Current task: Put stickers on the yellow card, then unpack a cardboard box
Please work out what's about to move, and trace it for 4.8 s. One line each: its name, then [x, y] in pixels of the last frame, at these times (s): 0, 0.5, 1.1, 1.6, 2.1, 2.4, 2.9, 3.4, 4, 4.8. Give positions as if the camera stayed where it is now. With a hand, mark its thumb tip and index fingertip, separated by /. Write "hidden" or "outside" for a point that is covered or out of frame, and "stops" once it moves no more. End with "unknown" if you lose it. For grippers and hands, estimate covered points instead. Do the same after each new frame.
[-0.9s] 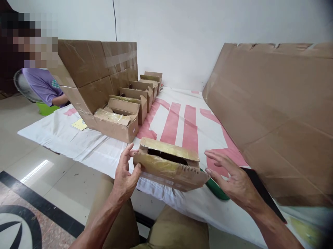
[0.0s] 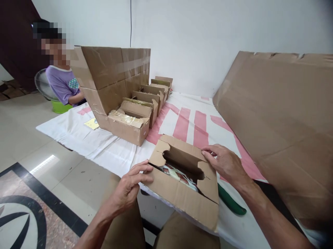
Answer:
bunch of white and brown meal packets: [180, 178] [180, 178] [174, 174] [180, 172] [207, 165] [184, 192] [184, 195] hidden [115, 137] [120, 137]
left hand: [136, 182]/[154, 180] [154, 177]/[165, 176] [154, 183]/[168, 178] [155, 180]/[166, 174] [189, 196]/[189, 175] [186, 191]/[155, 162] [163, 206]/[174, 171] [111, 141]/[108, 117] [110, 139]/[109, 133] [119, 145]/[112, 135]
right hand: [203, 151]/[200, 152] [193, 162]/[192, 156] [184, 180]/[180, 183] [192, 163]/[188, 169] [232, 153]/[229, 153] [200, 200]/[187, 187] [239, 188]/[219, 151] [228, 162]/[229, 115] [134, 134]/[132, 132] [136, 135]/[137, 131]

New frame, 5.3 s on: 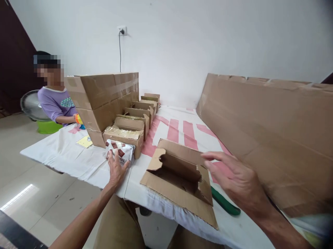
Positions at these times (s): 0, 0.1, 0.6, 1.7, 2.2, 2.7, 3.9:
small open cardboard box: [178, 178] [178, 178] [177, 180] [183, 178] [184, 177] [183, 180] [112, 156]
bunch of white and brown meal packets: [120, 151] [121, 151] [125, 148] [127, 149] [127, 149] [127, 149] hidden
left hand: [127, 160]/[118, 149] [127, 159]/[118, 149] [130, 155]/[121, 144] [158, 171]/[153, 161] [163, 175]/[159, 170] [160, 170]/[156, 164] [91, 161]/[90, 161]
right hand: [205, 161]/[200, 159] [221, 169]/[216, 168] [209, 187]/[208, 182] [211, 199]/[213, 181] [214, 198]/[211, 184] [213, 195]/[210, 182] [126, 177]/[134, 160]

